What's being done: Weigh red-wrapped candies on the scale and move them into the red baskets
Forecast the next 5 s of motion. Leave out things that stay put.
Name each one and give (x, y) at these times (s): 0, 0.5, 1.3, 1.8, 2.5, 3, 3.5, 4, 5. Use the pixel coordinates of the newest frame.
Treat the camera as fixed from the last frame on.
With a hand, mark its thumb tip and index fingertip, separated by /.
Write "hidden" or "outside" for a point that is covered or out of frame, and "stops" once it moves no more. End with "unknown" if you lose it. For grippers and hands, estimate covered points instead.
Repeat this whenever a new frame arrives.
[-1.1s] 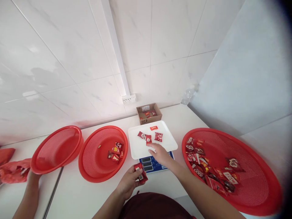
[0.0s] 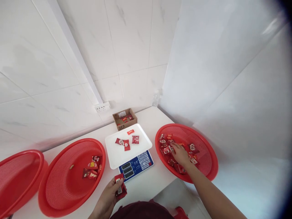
red candy packets with white label: (120, 187) (120, 186) (115, 186) (111, 184) (112, 183) (112, 183) (113, 184) (113, 184) (110, 183)
red wrapped candy with round white logo: (126, 145) (126, 145) (126, 145) (126, 145) (128, 152) stops
left hand: (123, 177)/(123, 180) (122, 177)/(123, 180) (118, 177)/(118, 180) (114, 175)/(114, 177) (115, 174)/(115, 176) (114, 175)/(115, 177) (116, 175)/(116, 177) (116, 174)/(116, 179) (113, 173)/(114, 179)
right hand: (173, 150)/(170, 144) (171, 151)/(170, 150) (136, 141)/(133, 135) (138, 146)/(135, 141) (130, 152)/(126, 148) (151, 149)/(150, 145) (156, 152)/(155, 148) (153, 152)/(152, 147) (128, 138)/(127, 133)

